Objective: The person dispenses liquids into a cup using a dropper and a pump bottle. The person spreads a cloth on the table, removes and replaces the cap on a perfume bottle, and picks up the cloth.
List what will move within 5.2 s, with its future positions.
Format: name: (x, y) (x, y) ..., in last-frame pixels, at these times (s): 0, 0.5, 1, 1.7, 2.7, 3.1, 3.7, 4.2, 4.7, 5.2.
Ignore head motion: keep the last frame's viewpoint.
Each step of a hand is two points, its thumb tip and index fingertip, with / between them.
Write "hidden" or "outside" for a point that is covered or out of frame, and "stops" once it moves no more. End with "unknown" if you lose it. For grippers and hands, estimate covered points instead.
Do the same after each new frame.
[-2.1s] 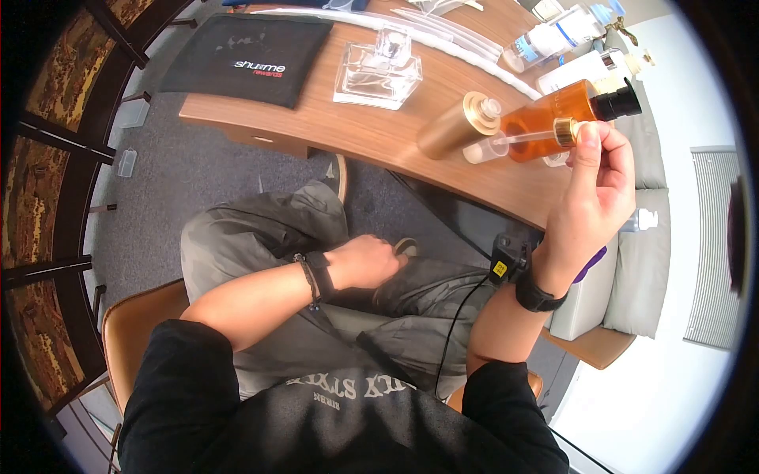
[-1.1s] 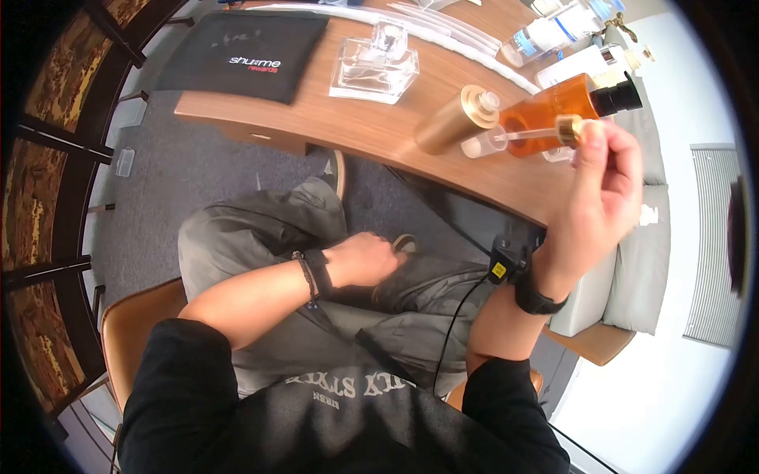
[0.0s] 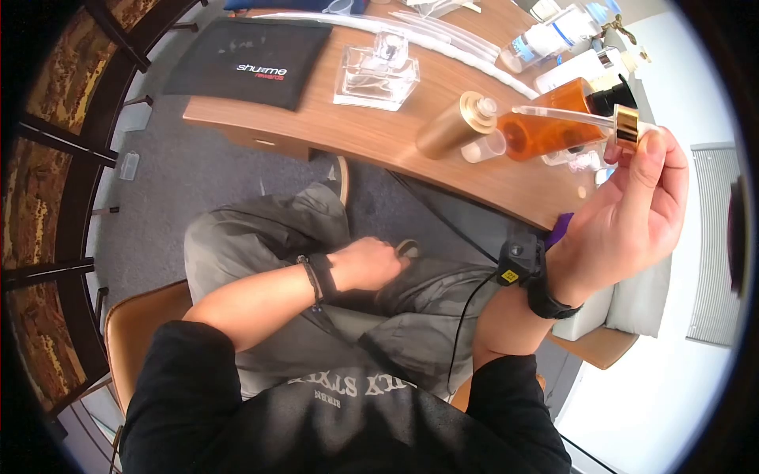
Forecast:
glass dropper with gold cap: (599, 121) (553, 95) (502, 86) (495, 102) (522, 91) (531, 86) (530, 86) (529, 88) (552, 85) (604, 121)
right hand: (653, 132)/(643, 122) (605, 83)/(598, 74) (531, 65)/(526, 61) (509, 88)/(508, 91) (548, 74)/(551, 72) (561, 73)/(566, 62) (554, 74)/(558, 59) (555, 74)/(556, 63) (590, 72)/(588, 58) (638, 124)/(635, 110)

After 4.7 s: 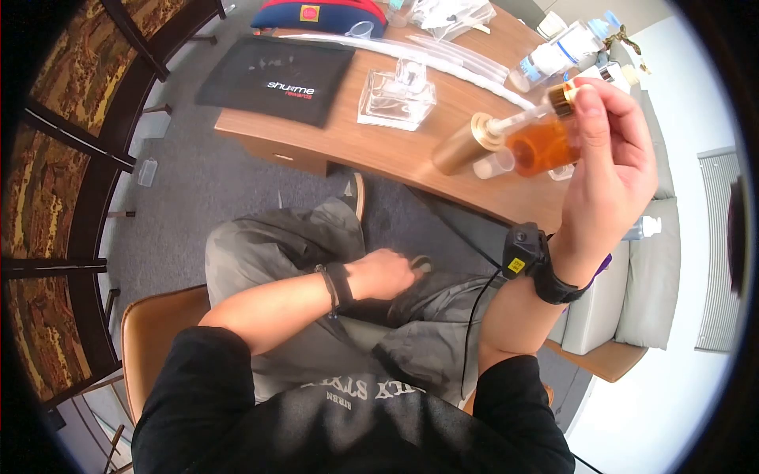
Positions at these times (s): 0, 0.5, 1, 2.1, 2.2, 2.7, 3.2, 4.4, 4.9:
glass dropper with gold cap: (549, 107) (600, 135) (583, 147) (610, 125) (611, 126) (608, 131) (597, 136) (608, 145) (601, 140)
right hand: (582, 93)/(581, 80) (630, 136)/(628, 123) (616, 164)/(614, 159) (602, 172)/(604, 163) (602, 174)/(605, 164) (598, 182)/(606, 167) (600, 189)/(606, 173) (595, 185)/(595, 156) (591, 178)/(585, 150)

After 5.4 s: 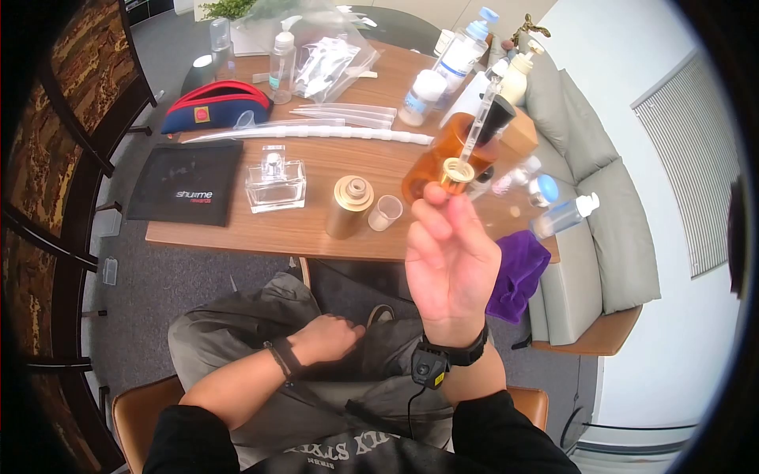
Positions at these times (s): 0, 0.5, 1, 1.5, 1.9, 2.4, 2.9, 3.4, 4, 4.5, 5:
glass dropper with gold cap: (466, 154) (449, 155) (441, 157) (439, 174) (446, 187) (432, 198) (499, 170) (474, 182) (444, 179) (377, 150) (362, 176)
right hand: (465, 195)/(451, 177) (457, 197)/(444, 178) (458, 204)/(449, 183) (468, 212)/(472, 197) (482, 213)/(493, 210) (476, 206)/(483, 204) (523, 205)/(528, 197) (508, 207)/(519, 199) (488, 173)/(500, 173) (407, 109)/(404, 111) (367, 156)/(366, 159)

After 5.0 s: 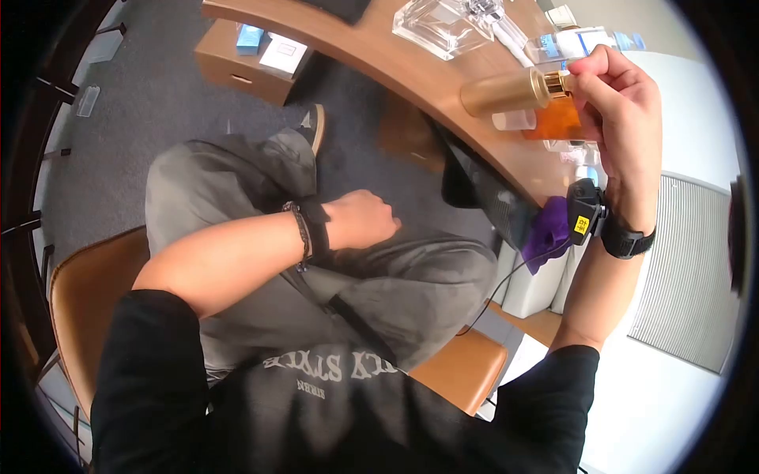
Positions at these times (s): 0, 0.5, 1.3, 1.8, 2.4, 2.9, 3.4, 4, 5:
glass dropper with gold cap: (556, 84) (555, 82) (562, 88) (630, 100) (674, 170) (615, 178) (596, 154) (590, 155) (572, 145)
left hand: (374, 230)/(379, 224) (373, 230)/(377, 224) (369, 226)/(388, 218) (368, 233)/(380, 221) (363, 240)/(380, 226) stops
right hand: (576, 76)/(572, 76) (573, 74)/(569, 73) (579, 81)/(574, 84) (660, 94)/(650, 97) (667, 202)/(667, 190) (597, 198)/(600, 187) (583, 186)/(585, 173) (579, 188)/(575, 177) (566, 179)/(570, 168)

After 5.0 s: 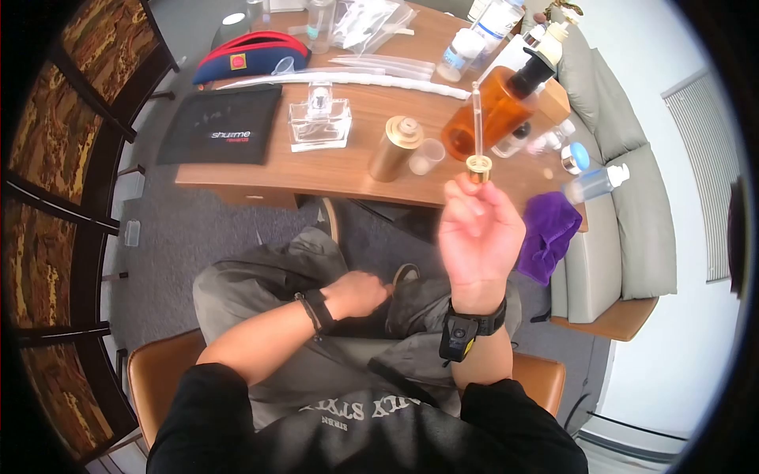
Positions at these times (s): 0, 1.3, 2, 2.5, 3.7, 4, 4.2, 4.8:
glass dropper with gold cap: (479, 148) (488, 170) (487, 180) (489, 182) (521, 167) (515, 140) (501, 133) (468, 102)
right hand: (490, 185)/(490, 171) (519, 192)/(535, 186) (514, 194)/(533, 191) (516, 193)/(537, 193) (547, 184)/(565, 190) (550, 151)/(573, 152) (540, 138)/(565, 141) (509, 78)/(544, 69)

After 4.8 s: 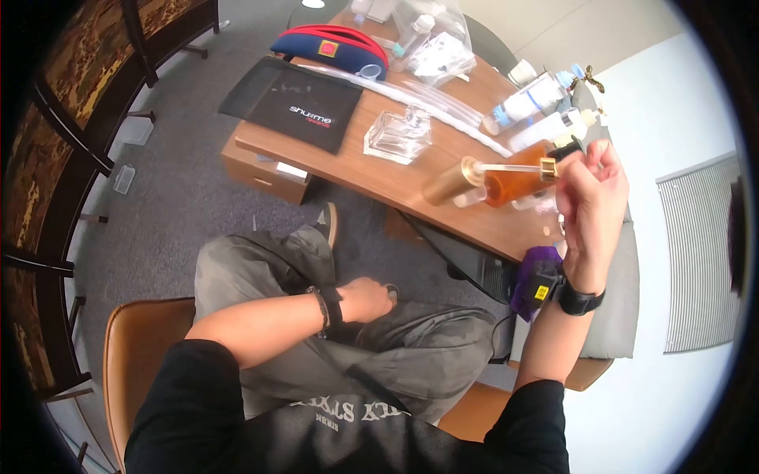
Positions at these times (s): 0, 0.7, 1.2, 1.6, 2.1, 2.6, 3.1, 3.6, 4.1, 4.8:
glass dropper with gold cap: (534, 168) (483, 164) (481, 165) (484, 165) (484, 160) (497, 154) (533, 144) (562, 176) (573, 201) hidden
left hand: (372, 308)/(385, 302) (374, 307)/(384, 302) (375, 306)/(387, 301) (375, 306)/(387, 301) (375, 306)/(387, 301) (373, 308)/(385, 301) (373, 308)/(386, 303) (398, 332)/(408, 323) (492, 462)/(492, 452) (526, 440)/(524, 431)
right hand: (567, 162)/(590, 164) (489, 153)/(507, 140) (489, 152)/(507, 137) (496, 154)/(503, 126) (495, 148)/(499, 120) (511, 142)/(515, 112) (560, 130)/(565, 101) (588, 194)/(585, 184) (580, 223)/(572, 211) (587, 243)/(578, 240)

